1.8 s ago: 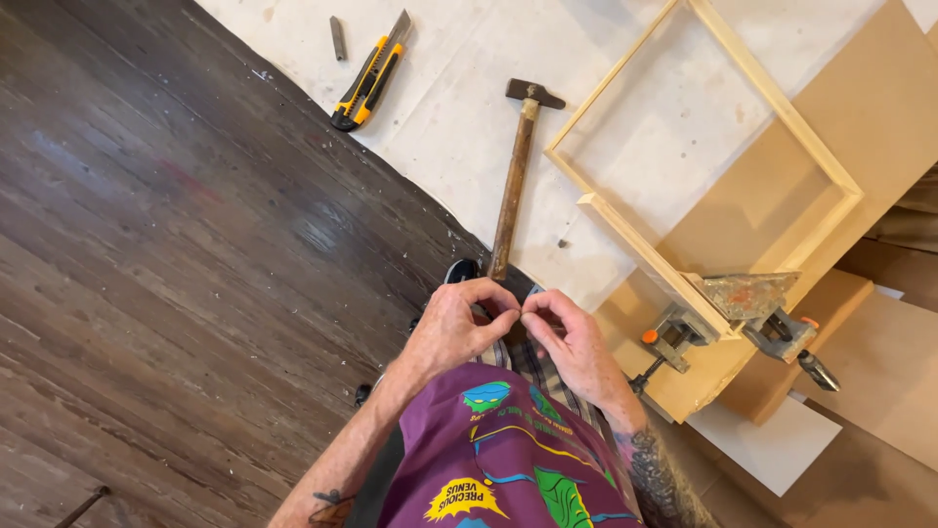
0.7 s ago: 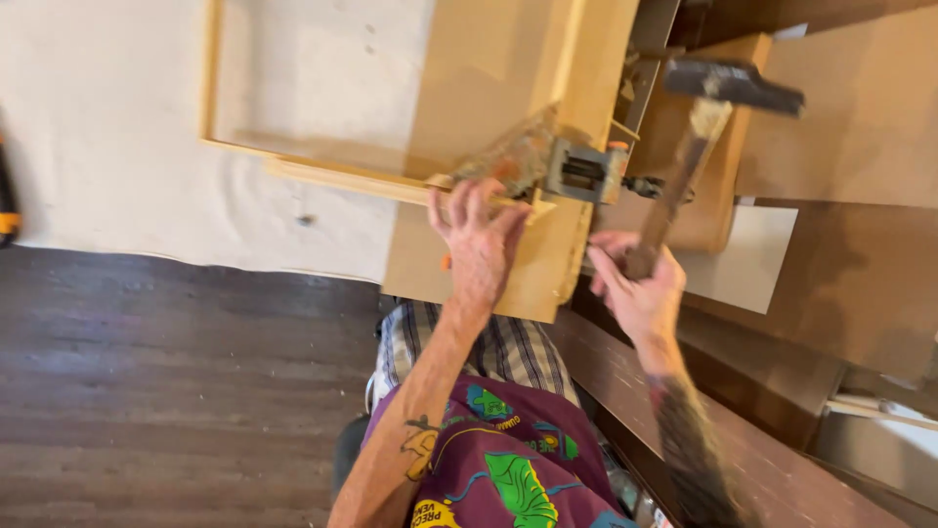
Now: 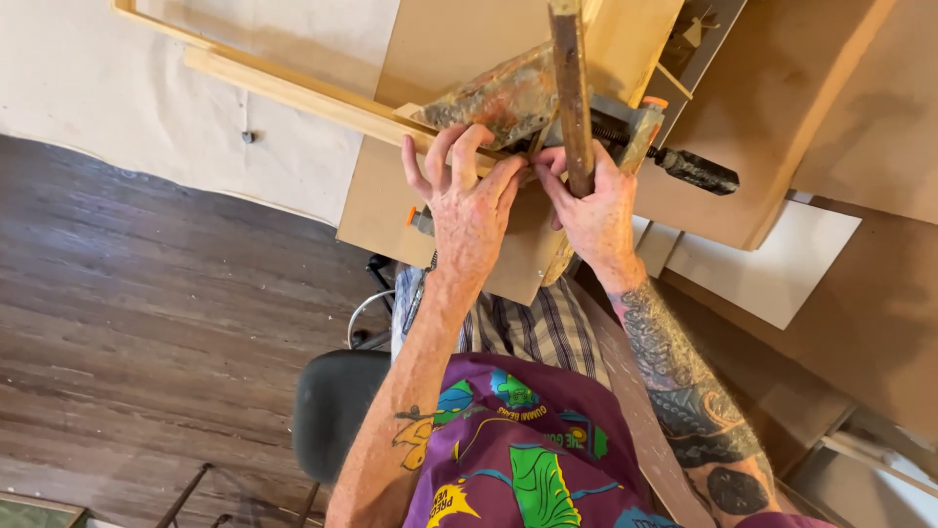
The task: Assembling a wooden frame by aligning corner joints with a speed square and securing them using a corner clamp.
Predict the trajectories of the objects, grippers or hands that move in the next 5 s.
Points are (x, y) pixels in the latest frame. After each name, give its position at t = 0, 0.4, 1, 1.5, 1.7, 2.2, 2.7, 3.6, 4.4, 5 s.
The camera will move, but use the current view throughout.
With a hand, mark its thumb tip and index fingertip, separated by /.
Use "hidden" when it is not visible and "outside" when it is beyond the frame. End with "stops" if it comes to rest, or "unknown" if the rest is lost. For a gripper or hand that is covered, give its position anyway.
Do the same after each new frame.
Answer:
wooden-handled hammer: (570, 73) (570, 83) (557, 91) (558, 97) (658, 178) (594, 259) (579, 253) (626, 278) (610, 245) (672, 256)
left hand: (519, 164)/(513, 163) (523, 161)/(514, 167) (519, 163)/(512, 171) (517, 164)/(512, 172) (517, 166)/(510, 173) (520, 168)/(518, 176) (521, 171)/(519, 168) (524, 180)/(518, 157) (527, 186)/(516, 88) (526, 186)/(514, 85)
right hand: (538, 167)/(556, 174) (540, 163)/(556, 173) (539, 164)/(553, 173) (541, 167)/(554, 177) (608, 280)/(625, 280) (602, 346)/(617, 302) (597, 335)/(609, 288) (621, 360)/(638, 317) (607, 332)/(618, 299) (639, 346)/(644, 315)

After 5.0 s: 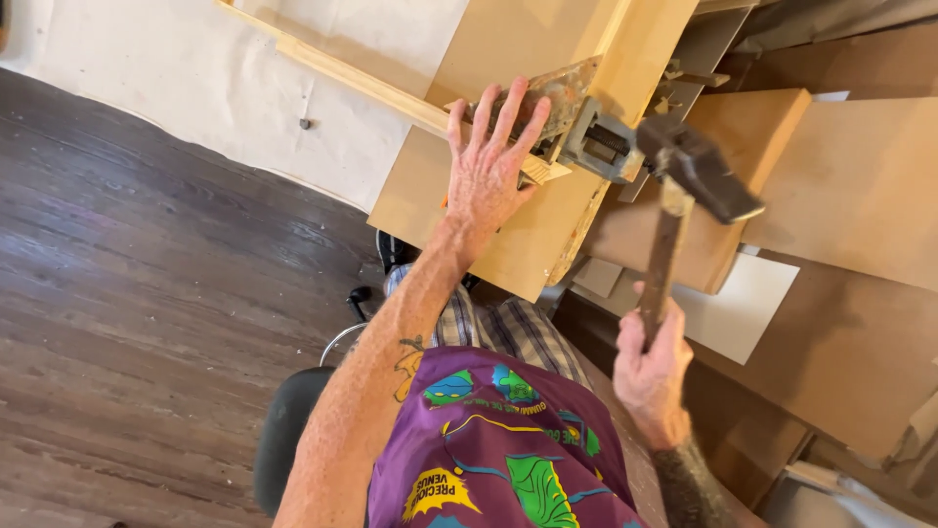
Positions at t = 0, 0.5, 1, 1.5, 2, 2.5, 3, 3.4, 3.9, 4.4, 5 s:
wooden-handled hammer: (670, 235) (595, 229) (417, 191) (112, 25) (169, 35) stops
paint-stained triangular square: (550, 100) (550, 100) (550, 100) (550, 100) (550, 100) (550, 100) (550, 100) (550, 100) (550, 100) (550, 100) (577, 91)
metal corner clamp with black screw handles: (575, 150) (575, 150) (575, 150) (575, 150) (551, 153) (550, 173) (558, 164) (559, 165) (559, 163) (563, 153) (590, 144)
left hand: (539, 192)/(545, 98) (531, 188)/(546, 100) (466, 274)/(464, 227) (182, 103)/(176, 97) (472, 299)/(449, 284) (459, 299)/(447, 313) (470, 304)/(431, 281) (430, 296)/(445, 304) (457, 301)/(441, 302) (518, 215)/(472, 165) (556, 151)/(553, 67)
right hand: (638, 319)/(642, 293) (605, 303)/(610, 286) (460, 344)/(455, 288) (575, 247)/(574, 286) (666, 194)/(717, 156) (647, 210)/(664, 225) (719, 159)/(662, 222) (683, 213)/(695, 191) (687, 187)/(672, 206) (682, 199)/(690, 178) (686, 194)/(689, 179)

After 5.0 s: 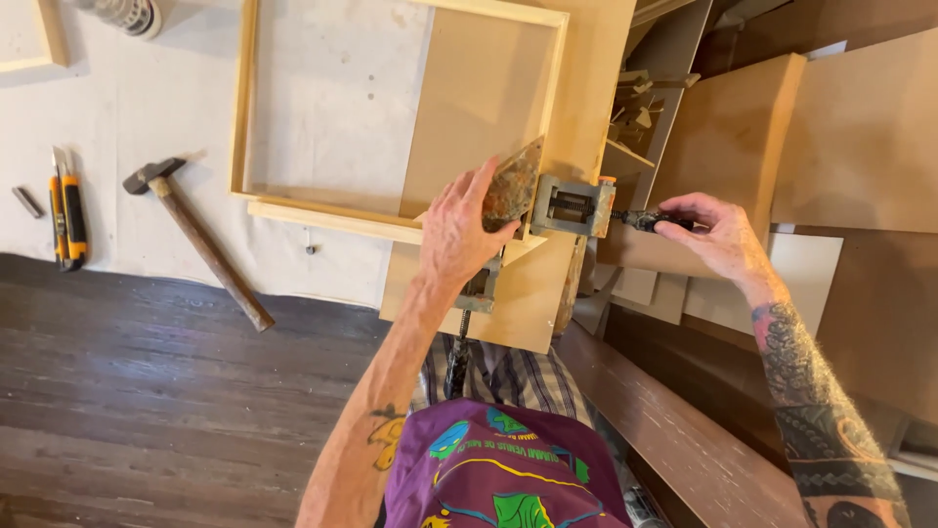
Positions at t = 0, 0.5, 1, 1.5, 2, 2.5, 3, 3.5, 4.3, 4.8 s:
large rectangular wooden frame: (396, 110) (396, 110) (398, 103) (352, 43) (61, 259) (179, 430) outside outside (256, 513) (140, 240)
paint-stained triangular square: (513, 183) (412, 145) stops
metal corner clamp with black screw handles: (535, 227) (509, 222) stops
left hand: (521, 224)/(494, 158) (452, 205)/(442, 171) (455, 244)/(458, 212) (394, 167)/(422, 128) (290, 93)/outside (327, 330)/(322, 248) (325, 364)/(302, 275) (335, 425)/(321, 336) outside unknown
right hand: (658, 228)/(659, 211) (613, 147)/(622, 141) (535, 130)/(557, 120) (512, 1)/outside (527, 123)/outside (481, 311)/(484, 197) outside/(576, 299) outside/(712, 511) (785, 118)/(774, 137) (719, 166)/(639, 188)

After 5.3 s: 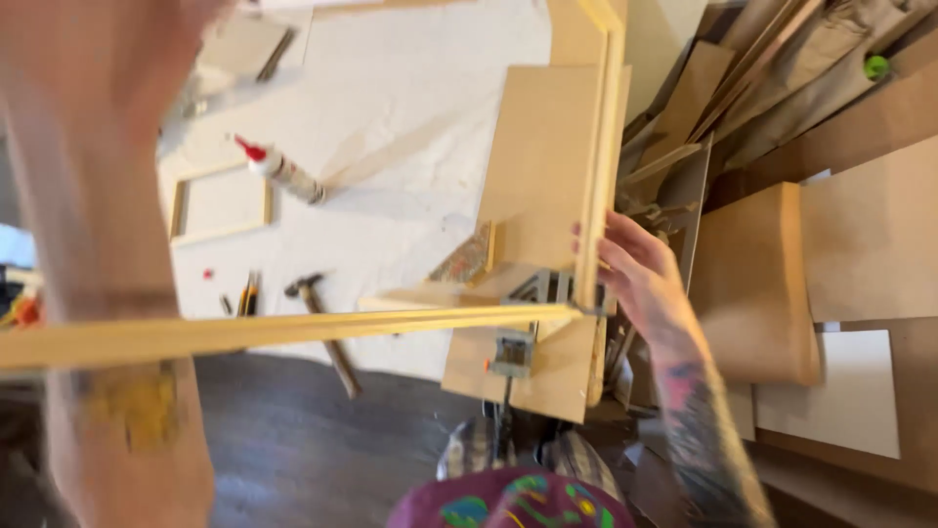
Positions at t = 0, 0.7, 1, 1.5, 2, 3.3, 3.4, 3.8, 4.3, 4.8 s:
yellow and black utility knife: (248, 296) (248, 296) (248, 296) (216, 307) (398, 354) (544, 344) (535, 357) (536, 362) (562, 354) (594, 363)
large rectangular wooden frame: (322, 161) (454, 203) (462, 215) (447, 210) stops
left hand: (41, 15)/outside (355, 228)/(357, 209) (380, 234)/(377, 219) (251, 329)/(230, 314) (435, 387)/(433, 343) (514, 342)/(516, 317) (513, 342)/(516, 318) (512, 341)/(515, 317) (512, 342)/(515, 318) (506, 341)/(509, 308)
right hand: (594, 250)/(589, 215) (559, 251)/(568, 230) (549, 256)/(566, 237) (536, 275)/(533, 288) (442, 358)/(429, 344) (536, 353)/(539, 333) (539, 351)/(540, 331) (537, 359)/(538, 335) (547, 351)/(548, 330) (570, 354)/(574, 341)

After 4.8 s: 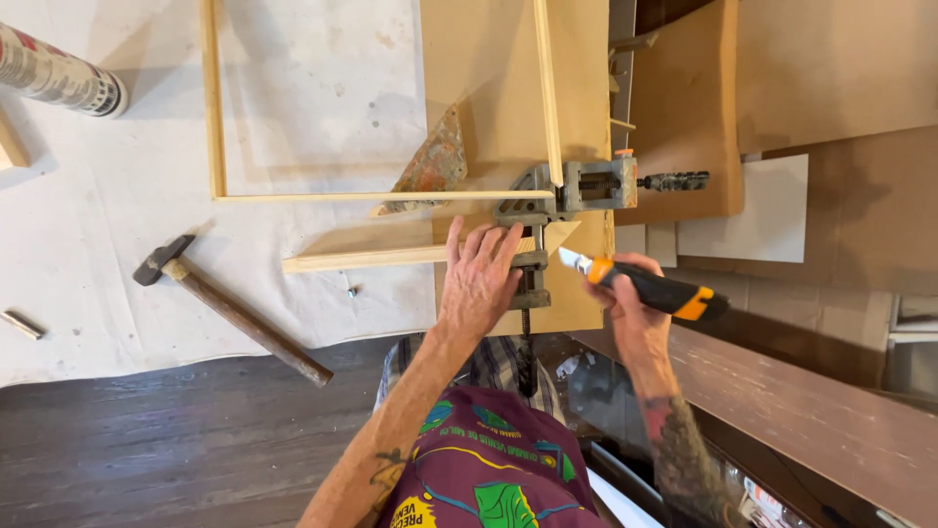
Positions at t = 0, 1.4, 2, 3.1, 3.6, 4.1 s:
yellow and black utility knife: (649, 287) (99, 334) (98, 316) stops
large rectangular wooden frame: (381, 81) (381, 81) (384, 93) (405, 135) (401, 131) (400, 126)
paint-stained triangular square: (432, 164) (432, 164) (432, 164) (432, 164) (476, 164) (542, 187)
left hand: (514, 271)/(518, 232) outside/(264, 499) (235, 172)/(206, 155) (267, 250)/(233, 215) (454, 178)/(452, 145) (527, 201)/(524, 162)
right hand: (613, 279)/(613, 262) (75, 320)/(75, 321) (583, 76)/(589, 68) (559, 156)/(566, 121) (557, 143)/(559, 116) (559, 134)/(554, 116)

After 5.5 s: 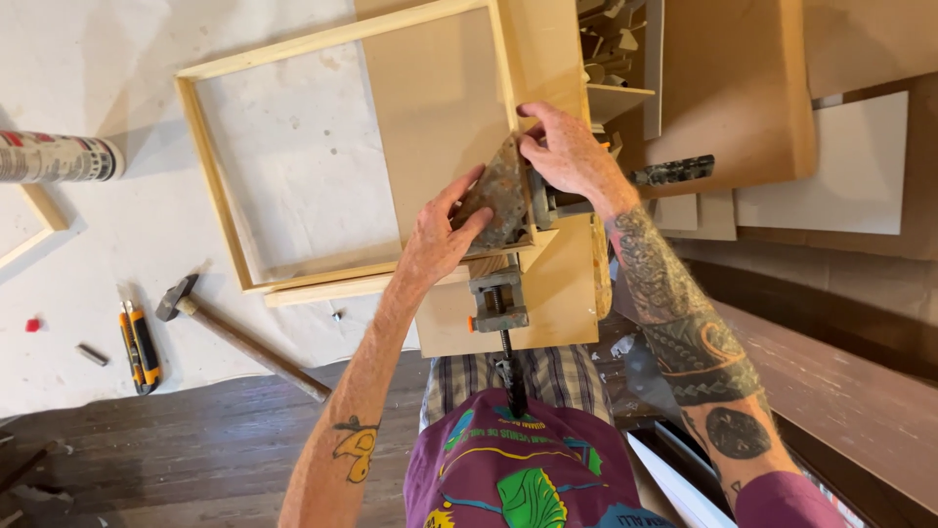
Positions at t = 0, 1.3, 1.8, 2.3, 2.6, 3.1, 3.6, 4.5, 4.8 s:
paint-stained triangular square: (498, 202) (477, 227) (479, 222) (494, 214) (494, 214) (494, 214) (507, 192) stops
loose wooden strip: (378, 285) (388, 284) (412, 277) (427, 276) (428, 276) (438, 280) (418, 260) stops
left hand: (489, 211)/(483, 165) (383, 295)/(394, 272) (422, 287)/(433, 285) (425, 283)/(437, 274) (399, 268)/(409, 255) (396, 273)/(403, 263) (507, 277)/(524, 231) (507, 265)/(518, 234) (510, 264)/(517, 233)
right hand: (520, 145)/(518, 116) (504, 230)/(478, 192) (506, 230)/(489, 211) (517, 272)/(511, 261) (520, 271)/(511, 261) (520, 268)/(518, 263) (516, 267)/(517, 258) (508, 386)/(485, 391) (498, 390)/(498, 377)

